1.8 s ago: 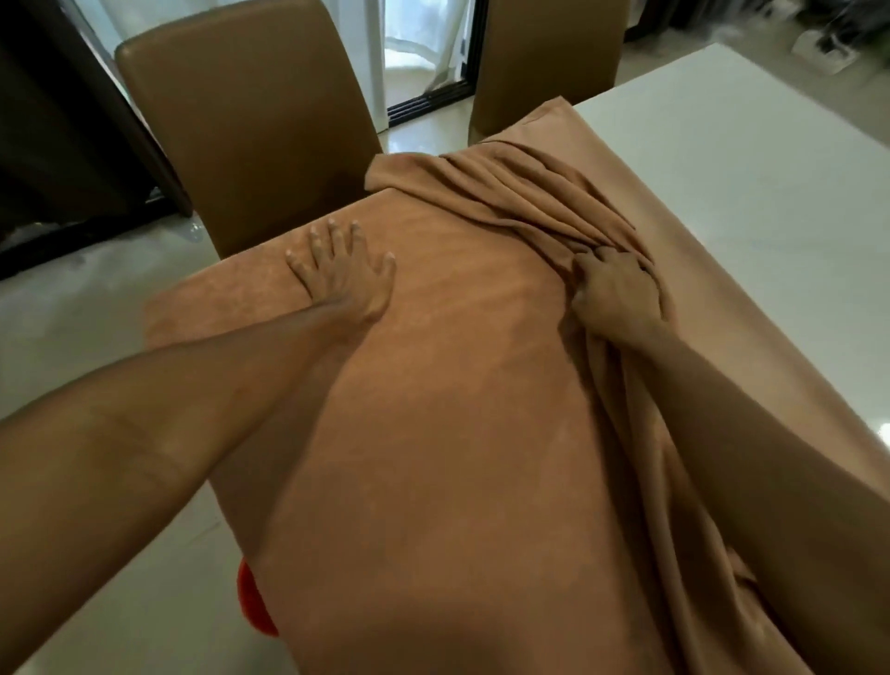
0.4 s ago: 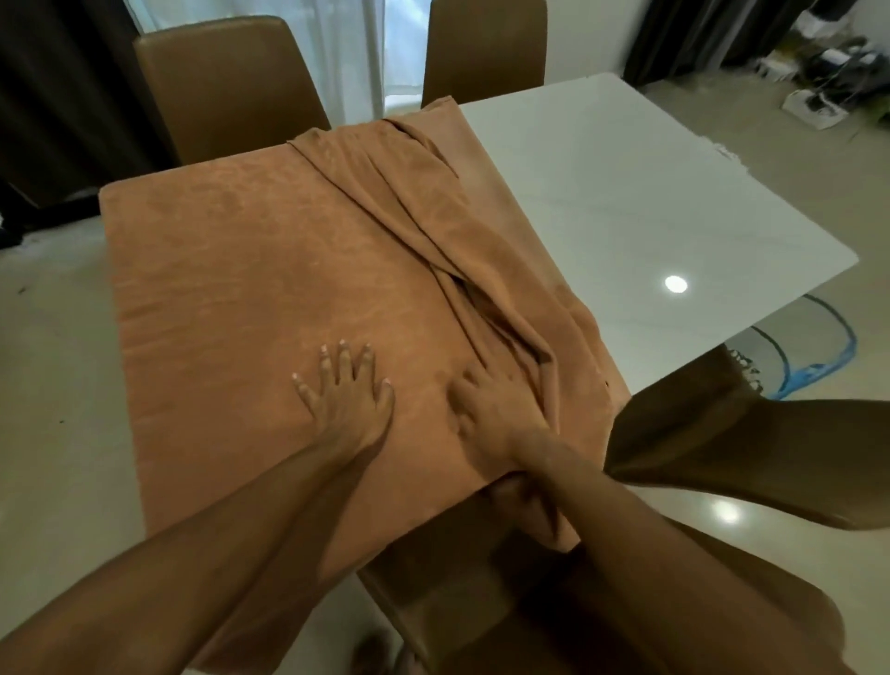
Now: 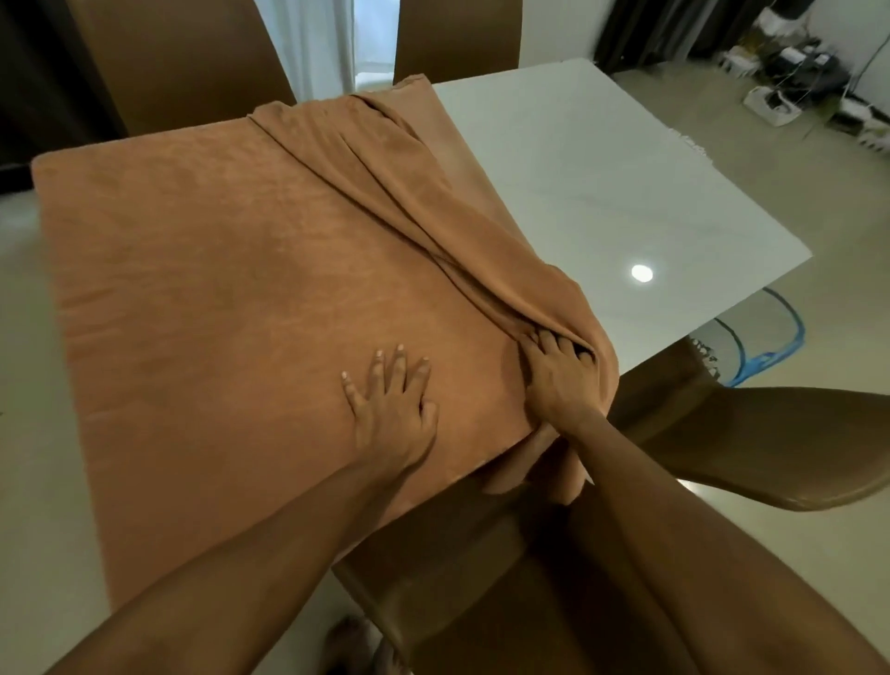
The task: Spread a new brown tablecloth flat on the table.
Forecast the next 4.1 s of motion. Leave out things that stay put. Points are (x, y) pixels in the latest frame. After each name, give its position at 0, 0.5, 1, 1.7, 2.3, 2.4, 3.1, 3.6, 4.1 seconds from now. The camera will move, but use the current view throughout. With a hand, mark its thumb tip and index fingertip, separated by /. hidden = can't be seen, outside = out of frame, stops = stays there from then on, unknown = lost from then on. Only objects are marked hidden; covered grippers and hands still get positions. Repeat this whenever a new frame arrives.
brown tablecloth: (320, 285) (349, 306) (428, 307) (466, 274) (521, 255) (522, 250) (512, 245) (548, 241) (584, 228)
left hand: (428, 399)/(422, 359) (441, 395)/(422, 356) (531, 371)/(501, 351) (525, 366)/(482, 349) (602, 298)/(569, 282) (602, 292)/(566, 282) (596, 277)/(553, 281) (590, 269)/(552, 283) (658, 248)/(620, 257)
right hand: (527, 370)/(524, 333) (566, 354)/(558, 326) (552, 400)/(533, 374) (629, 323)/(607, 304) (637, 253)/(620, 245) (647, 247)/(631, 245) (635, 229)/(643, 244) (664, 199)/(654, 216) (637, 236)/(614, 203)

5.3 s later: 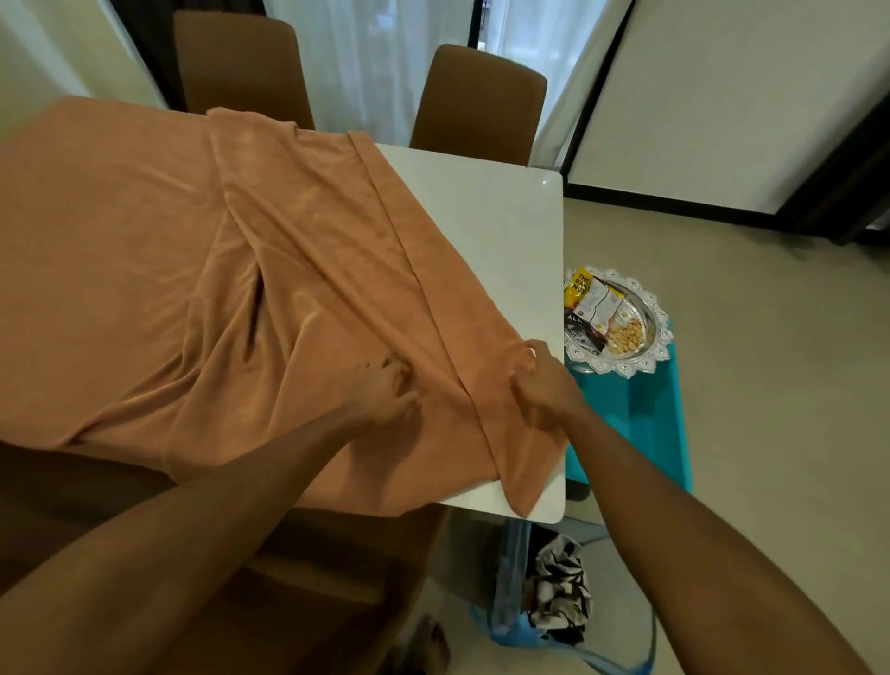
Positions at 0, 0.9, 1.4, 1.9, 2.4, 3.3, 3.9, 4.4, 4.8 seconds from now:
brown tablecloth: (250, 292) (262, 271) (300, 250) (327, 242) (375, 220) (404, 200) (404, 193) (383, 202) (375, 212)
left hand: (419, 391)/(407, 374) (409, 283)/(399, 270) (490, 282)/(481, 269) (474, 238)/(464, 226) (517, 230)/(502, 212) (525, 191)/(507, 178) (533, 199)/(523, 174) (517, 199)/(512, 186) (523, 225)/(507, 204)
right hand: (518, 365)/(528, 345) (423, 271)/(421, 260) (511, 271)/(511, 272) (499, 238)/(501, 232) (520, 225)/(522, 218) (530, 190)/(541, 177) (532, 177)/(536, 171) (520, 191)/(527, 181) (514, 205)/(510, 207)

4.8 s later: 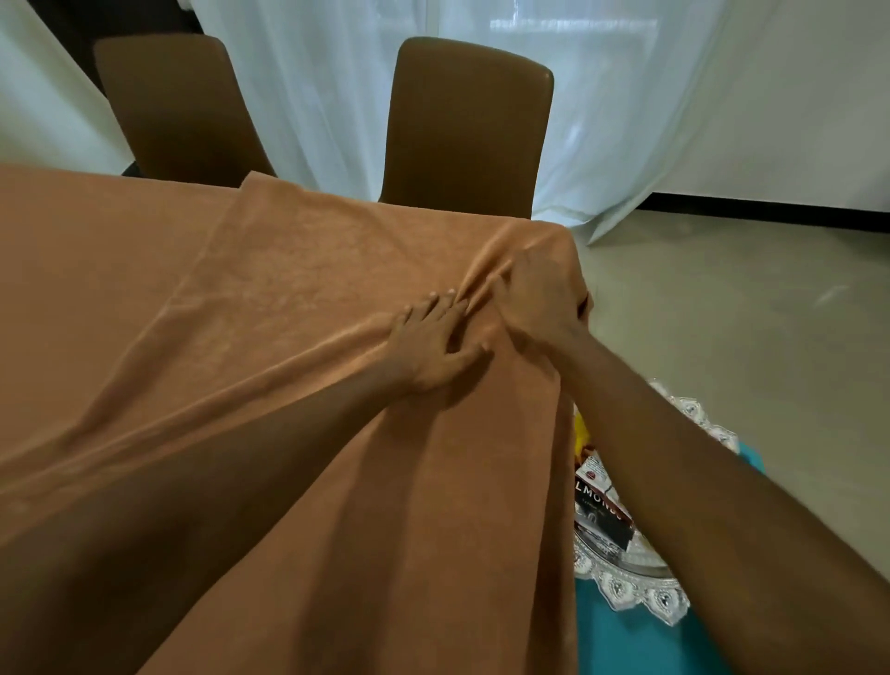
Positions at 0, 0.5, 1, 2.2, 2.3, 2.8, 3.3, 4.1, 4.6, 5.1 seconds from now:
brown tablecloth: (222, 341) (181, 384) (75, 471) outside outside outside (12, 599) (92, 435) (250, 312) (275, 283)
left hand: (483, 338)/(466, 294) (416, 407)/(415, 382) (400, 569)/(403, 542) outside outside outside outside (365, 489)/(358, 425) (475, 285)/(459, 251) (498, 248)/(481, 216)
right hand: (475, 297)/(475, 294) (454, 334)/(472, 322) (413, 497)/(428, 492) outside outside outside outside (400, 470)/(431, 426) (501, 260)/(530, 236) (528, 215)/(551, 224)

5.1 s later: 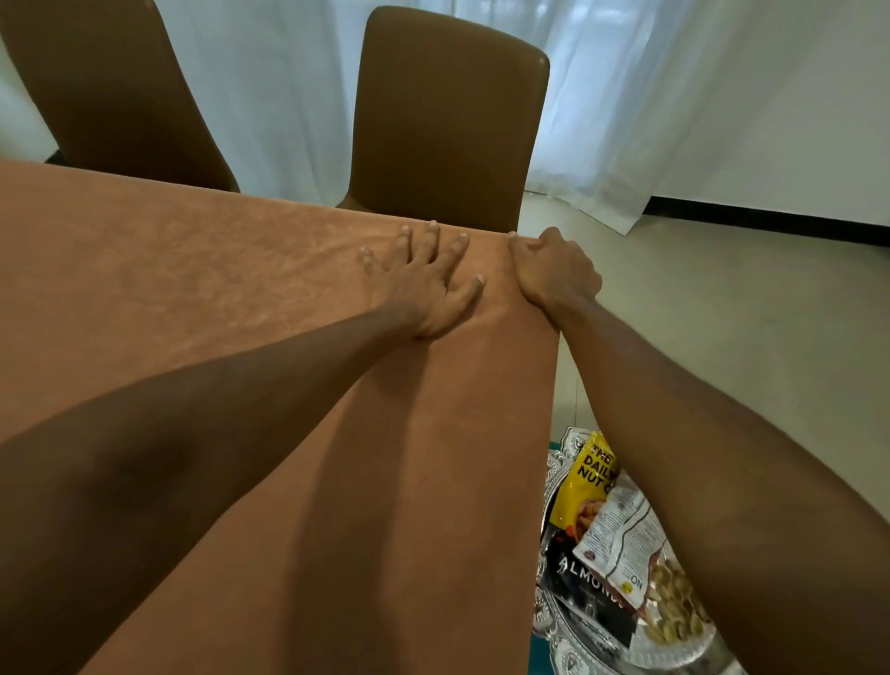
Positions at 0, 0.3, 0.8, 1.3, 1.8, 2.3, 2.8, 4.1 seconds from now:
brown tablecloth: (195, 313) (194, 323) (148, 418) (24, 529) outside outside outside (167, 371)
left hand: (481, 273)/(461, 231) (481, 267)/(461, 227) (440, 398)/(428, 342) (364, 590)/(358, 503) outside outside outside/(240, 673) (460, 339)/(443, 291)
right hand: (517, 232)/(543, 241) (504, 248)/(523, 226) (484, 284)/(515, 251) (392, 514)/(431, 458) outside outside outside/(385, 664) (480, 289)/(514, 253)

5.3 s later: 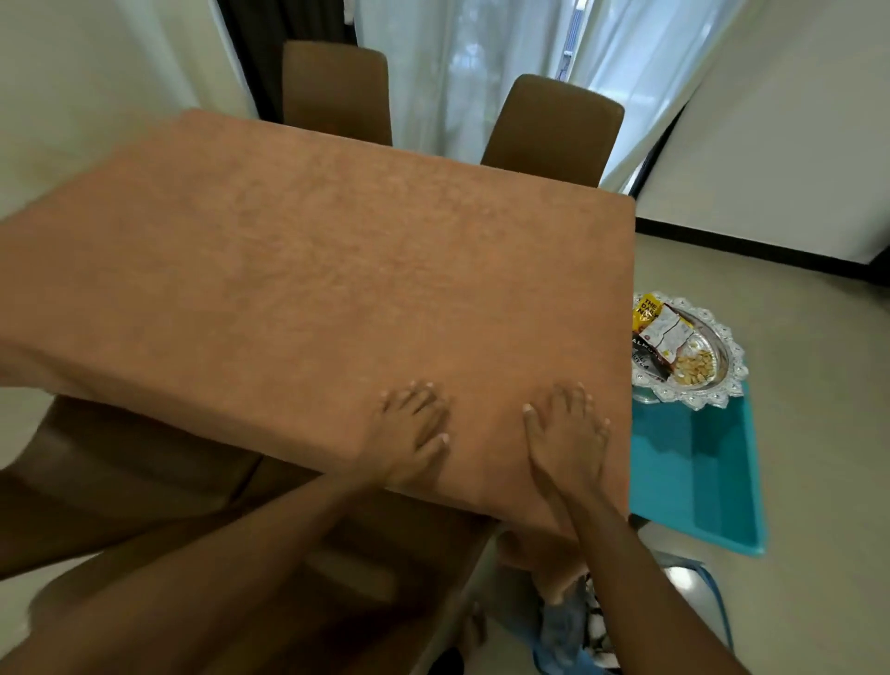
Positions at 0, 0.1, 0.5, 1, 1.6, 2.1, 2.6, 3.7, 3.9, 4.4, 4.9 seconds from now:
brown tablecloth: (348, 285) (344, 287) (365, 265) (319, 269) (183, 242) (216, 232) (263, 222) (183, 233) (155, 210) (186, 205) (210, 199)
left hand: (445, 437)/(443, 400) (407, 416)/(405, 383) (363, 387)/(361, 356) (193, 334)/(197, 311) (3, 290)/(6, 272) (91, 240)/(98, 219) (158, 193)/(159, 177) (119, 200)/(141, 187) (65, 203)/(99, 192) (121, 175)/(141, 161) (178, 140)/(195, 127)
right hand: (532, 405)/(556, 388) (513, 412)/(535, 394) (509, 402)/(536, 388) (211, 355)/(239, 335) (28, 299)/(63, 286) (129, 222)/(157, 212) (175, 186)/(210, 178) (140, 207)/(168, 199) (124, 204)/(156, 199) (135, 169)/(164, 170) (181, 145)/(209, 148)

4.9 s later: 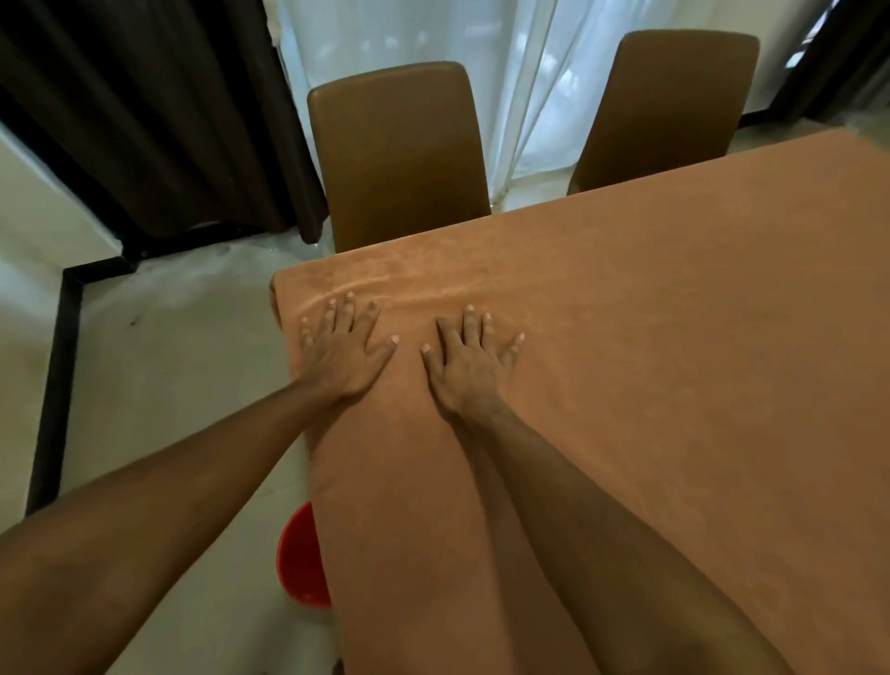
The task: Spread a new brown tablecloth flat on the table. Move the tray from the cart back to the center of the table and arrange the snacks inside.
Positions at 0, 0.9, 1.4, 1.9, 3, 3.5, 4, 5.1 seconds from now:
brown tablecloth: (640, 397) (622, 370) (734, 523) outside outside outside outside outside
left hand: (393, 335)/(373, 297) (385, 337)/(376, 314) (453, 634)/(427, 566) outside outside outside outside outside
right hand: (428, 343)/(443, 317) (500, 348)/(528, 333) outside outside outside outside outside outside

